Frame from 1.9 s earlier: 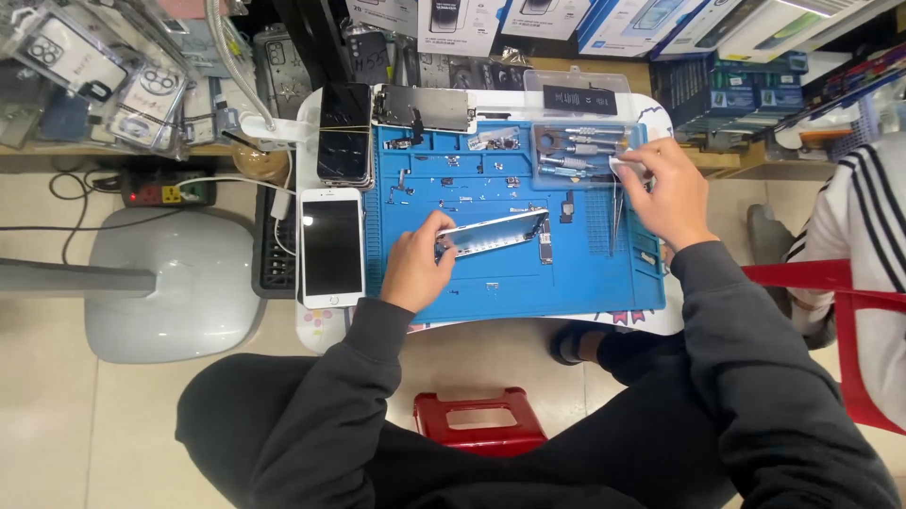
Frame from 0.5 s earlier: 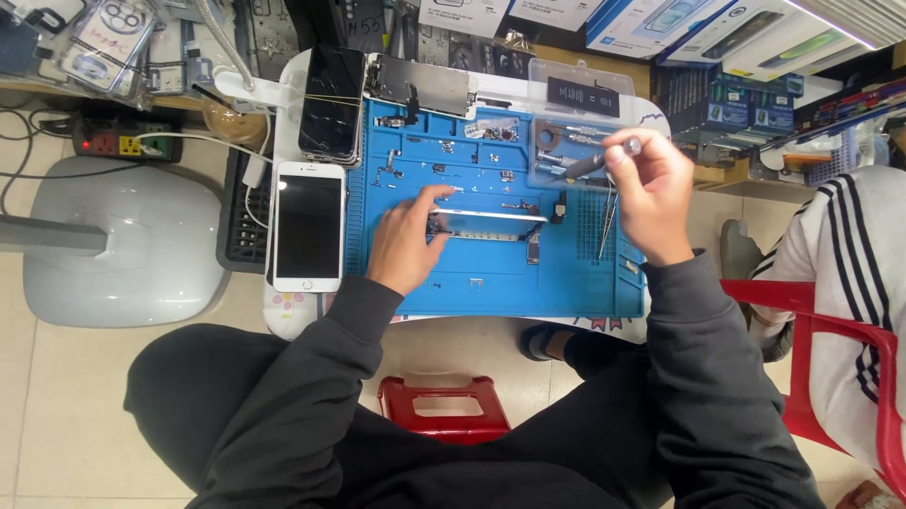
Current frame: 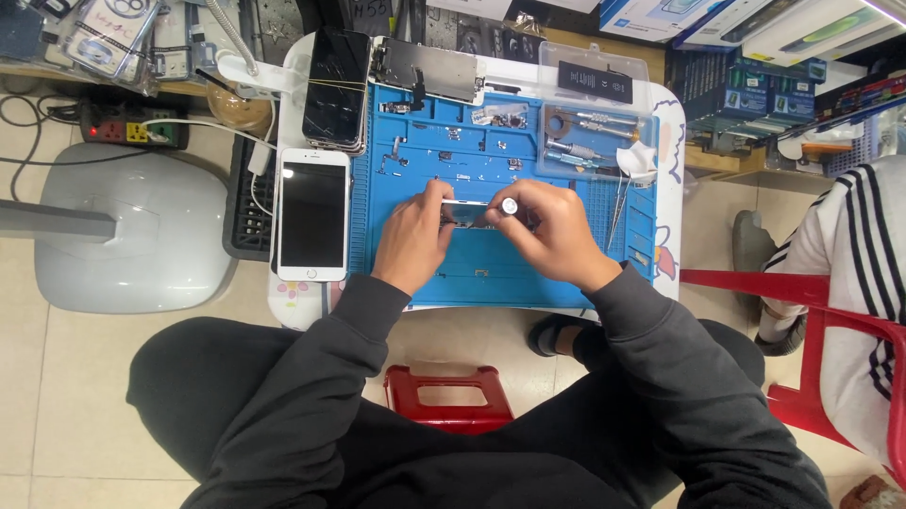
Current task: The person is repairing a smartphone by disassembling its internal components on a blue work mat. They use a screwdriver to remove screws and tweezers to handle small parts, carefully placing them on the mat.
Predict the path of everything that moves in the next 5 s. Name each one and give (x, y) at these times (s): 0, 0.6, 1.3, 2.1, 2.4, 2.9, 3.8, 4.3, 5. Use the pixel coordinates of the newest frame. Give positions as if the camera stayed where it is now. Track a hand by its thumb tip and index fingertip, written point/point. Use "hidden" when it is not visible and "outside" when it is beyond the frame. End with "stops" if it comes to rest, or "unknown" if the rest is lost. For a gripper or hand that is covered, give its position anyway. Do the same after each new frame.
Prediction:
opened smartphone housing: (478, 213) (474, 214) (477, 213) (471, 216) (454, 217) (461, 216) stops
dark gray precision screwdriver: (507, 208) (494, 208) (495, 206) (487, 213) hidden hidden hidden hidden hidden
left hand: (447, 227)/(448, 204) (447, 227)/(451, 203) (447, 227)/(452, 201) (446, 226)/(444, 208) (447, 226)/(442, 210) (452, 228)/(450, 209) (441, 223)/(451, 203) (450, 227)/(453, 201) (452, 227)/(462, 189)
right hand: (491, 207)/(491, 212) (484, 210)/(487, 212) (486, 208)/(488, 208) (478, 213)/(475, 207) (468, 208)/(469, 195) (479, 202)/(468, 198) stops

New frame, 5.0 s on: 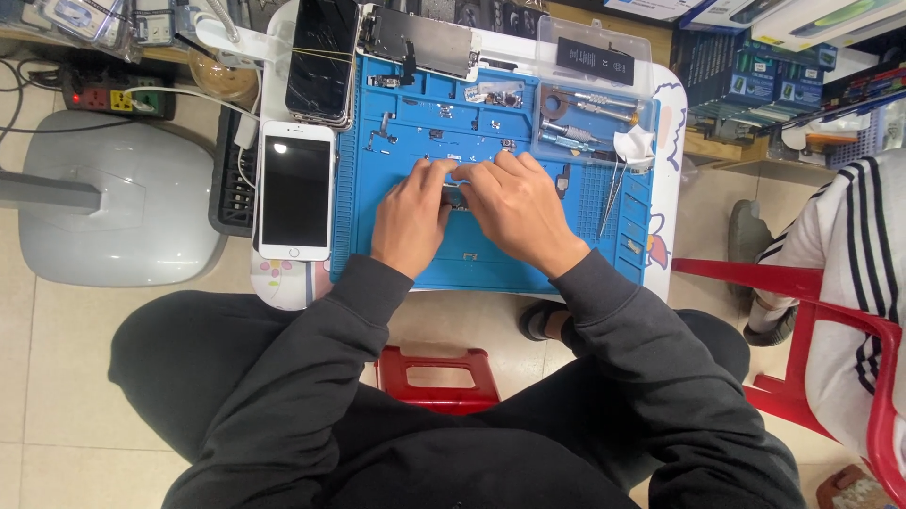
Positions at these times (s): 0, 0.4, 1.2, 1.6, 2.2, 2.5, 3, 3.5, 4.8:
opened smartphone housing: (454, 195) (451, 196) (454, 194) (455, 193) (461, 193) (462, 193) (487, 197) stops
dark gray precision screwdriver: hidden hidden hidden hidden hidden hidden (533, 173) (622, 129) (596, 122)
left hand: (443, 208)/(453, 169) (442, 211)/(447, 160) (445, 210)/(447, 166) (445, 210)/(445, 173) (448, 210)/(440, 182) stops
right hand: (469, 183)/(462, 176) (469, 183)/(459, 179) (476, 180)/(462, 172) (478, 180)/(465, 173) (485, 178)/(469, 174) (488, 178)/(471, 173) (558, 154)/(539, 153) (620, 117)/(617, 114) (635, 195)/(631, 187)

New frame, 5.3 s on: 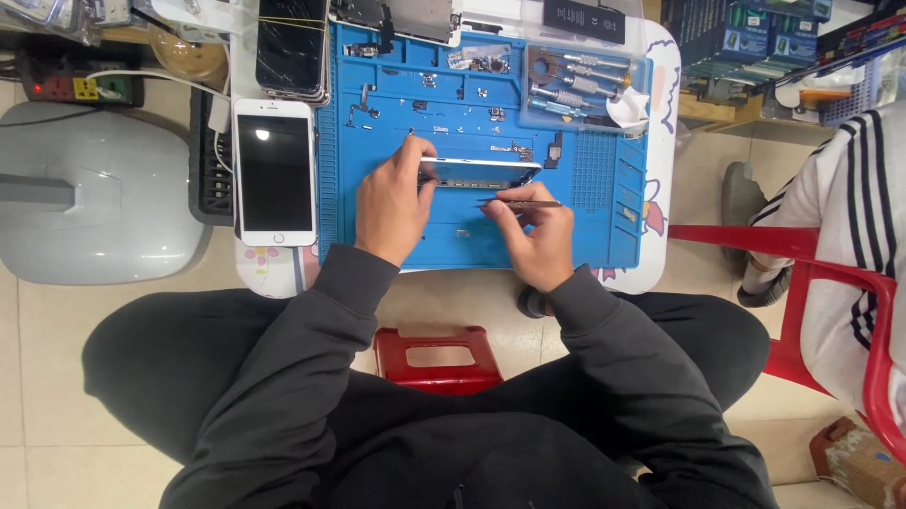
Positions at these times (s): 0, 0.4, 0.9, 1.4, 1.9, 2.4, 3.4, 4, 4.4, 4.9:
metal tweezers: (521, 204) (491, 196) (491, 192) (491, 195) (482, 204) (487, 204) (485, 208) (485, 207) (485, 210) (607, 197)
right hand: (495, 201)/(498, 195) (472, 193)/(474, 189) (472, 188)/(471, 185) (472, 193)/(471, 191) (464, 200)/(462, 196) (467, 200)/(466, 197) (466, 203)/(461, 202) (466, 203)/(464, 200) (466, 204)/(463, 203) (587, 184)/(583, 186)

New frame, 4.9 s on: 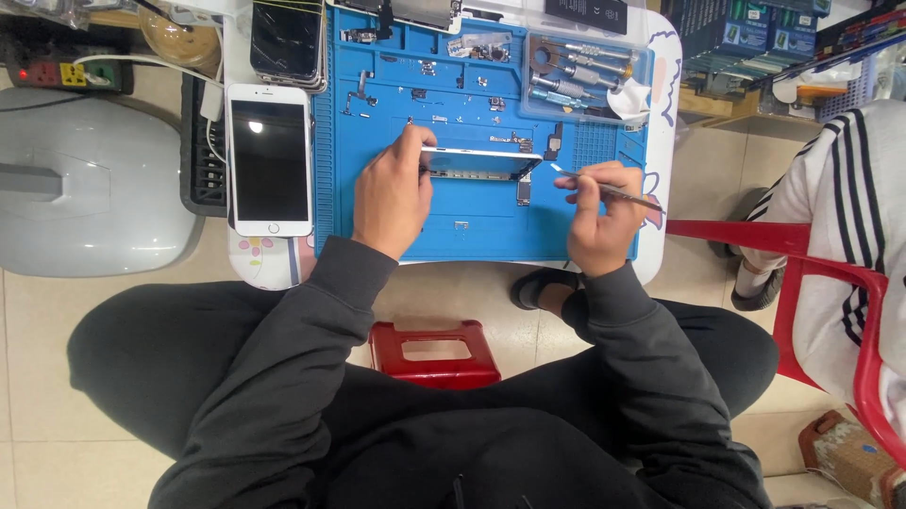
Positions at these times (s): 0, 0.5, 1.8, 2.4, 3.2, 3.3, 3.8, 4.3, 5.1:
dark gray precision screwdriver: (589, 76) (589, 76) (589, 76) (589, 76) (586, 75) (589, 77) (610, 54) (637, 60) (596, 85)
metal tweezers: (609, 189) (633, 182) (603, 233) (597, 217) stops
right hand: (589, 176)/(585, 178) (607, 173)/(600, 183) (602, 228)/(596, 218) (610, 204)/(596, 184) (593, 75)/(596, 67) (590, 82)/(598, 69) (627, 58)/(624, 57) (660, 34)/(649, 46) (614, 63)/(604, 73)

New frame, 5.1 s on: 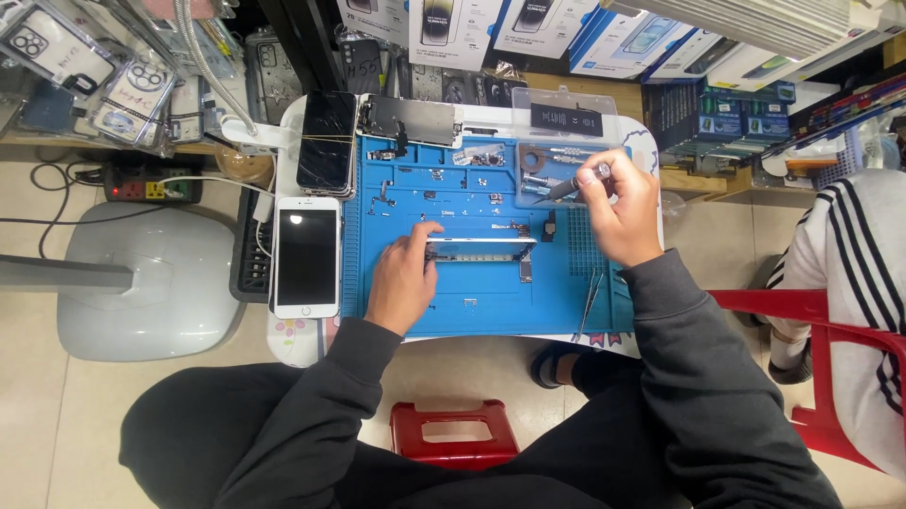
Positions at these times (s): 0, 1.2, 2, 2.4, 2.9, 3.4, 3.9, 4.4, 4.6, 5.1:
opened smartphone housing: (480, 249) (460, 250) (448, 252) (443, 250) stops
dark gray precision screwdriver: (573, 184) (482, 234) (463, 245) (457, 245) stops
right hand: (586, 167)/(579, 174) (471, 235)/(473, 239) (455, 245)/(457, 247) stops

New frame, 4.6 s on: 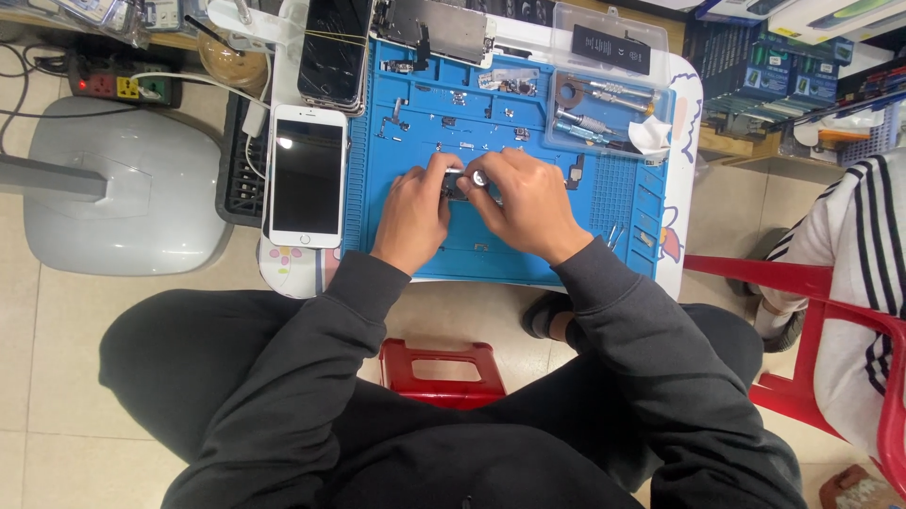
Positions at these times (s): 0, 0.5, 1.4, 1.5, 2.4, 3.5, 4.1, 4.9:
dark gray precision screwdriver: (477, 180) (479, 178) (480, 177) (479, 178) (547, 184) (552, 182) stops
right hand: (472, 179)/(474, 181) (473, 176)/(475, 177) (472, 175)/(475, 178) (472, 175)/(475, 178) (443, 178)/(453, 176) (461, 168)/(455, 165) stops

